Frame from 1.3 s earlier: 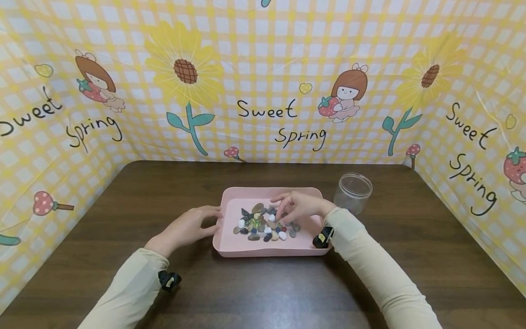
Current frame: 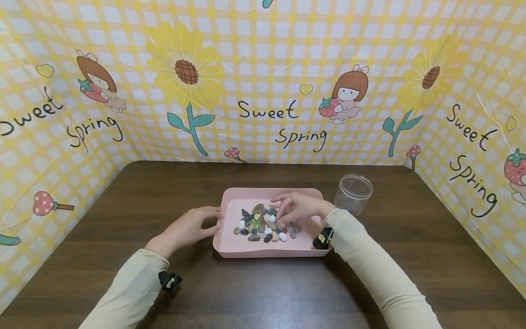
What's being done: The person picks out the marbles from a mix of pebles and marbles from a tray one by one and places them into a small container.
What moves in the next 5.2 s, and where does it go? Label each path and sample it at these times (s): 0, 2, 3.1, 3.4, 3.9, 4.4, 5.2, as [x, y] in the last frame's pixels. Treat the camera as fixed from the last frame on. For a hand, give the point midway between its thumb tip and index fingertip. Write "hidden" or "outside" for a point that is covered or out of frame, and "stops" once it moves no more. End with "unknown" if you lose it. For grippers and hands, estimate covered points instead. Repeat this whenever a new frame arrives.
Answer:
yellow-green glass marble: [278, 224] [299, 198] [335, 183] [343, 180] [353, 183] hidden hidden
right hand: [270, 222] [292, 197] [327, 182] [337, 180] [345, 182] [345, 186] [333, 179]

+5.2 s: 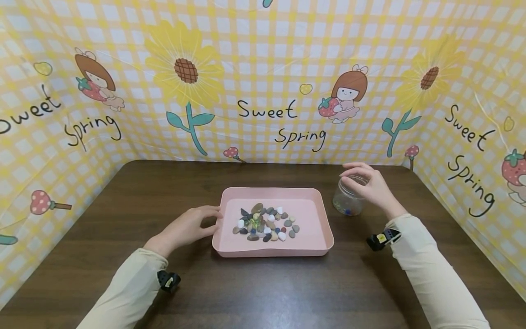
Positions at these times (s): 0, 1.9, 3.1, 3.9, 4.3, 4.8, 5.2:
red marble: [284, 229] [284, 229] [283, 229] [282, 218] [284, 211] [287, 207] [293, 203]
right hand: [332, 179] [272, 209] [275, 228] [275, 217] [277, 210] [281, 206] [286, 203]

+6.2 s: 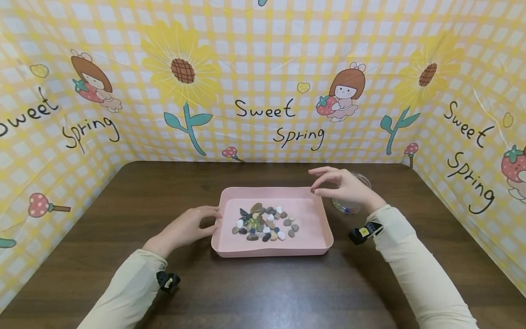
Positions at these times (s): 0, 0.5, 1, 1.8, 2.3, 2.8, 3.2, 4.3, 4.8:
red marble: [312, 190] [327, 183] [341, 175] [353, 175] [355, 182] hidden hidden hidden hidden
right hand: [305, 191] [320, 182] [333, 176] [345, 176] [346, 182] [344, 187] [344, 182] [297, 177] [278, 189]

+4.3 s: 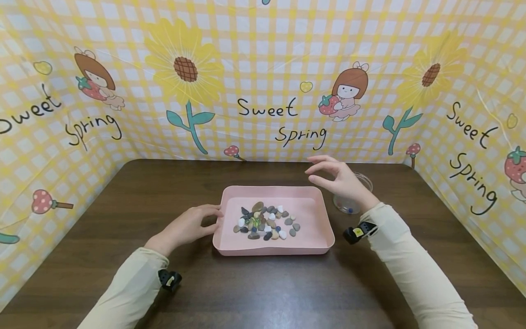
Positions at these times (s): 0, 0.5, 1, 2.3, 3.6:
right hand: [299, 176] [280, 189] [272, 198] [271, 224] [270, 224]

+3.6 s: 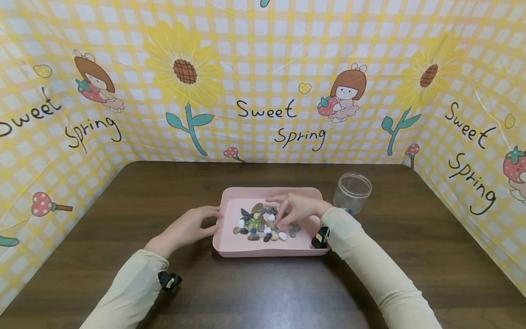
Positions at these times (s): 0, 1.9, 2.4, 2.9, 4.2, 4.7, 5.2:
blue marble: [277, 228] [287, 203] [295, 198] [307, 193] [342, 177] [348, 175] [353, 175]
right hand: [270, 225] [279, 202] [288, 197] [300, 193] [333, 176] [338, 175] [343, 175]

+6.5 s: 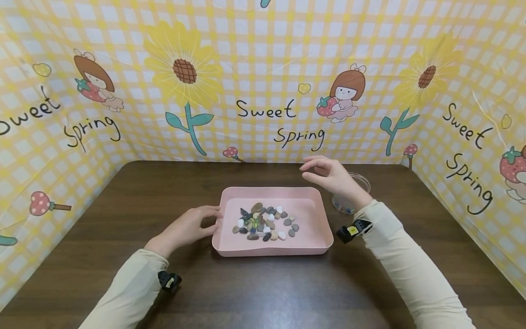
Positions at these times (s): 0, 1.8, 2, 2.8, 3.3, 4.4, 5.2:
pale green glass marble: hidden [262, 222] [262, 222] [261, 222] [261, 217] [275, 201] [286, 196]
right hand: [294, 172] [254, 219] [254, 220] [254, 221] [254, 214] [268, 199] [278, 195]

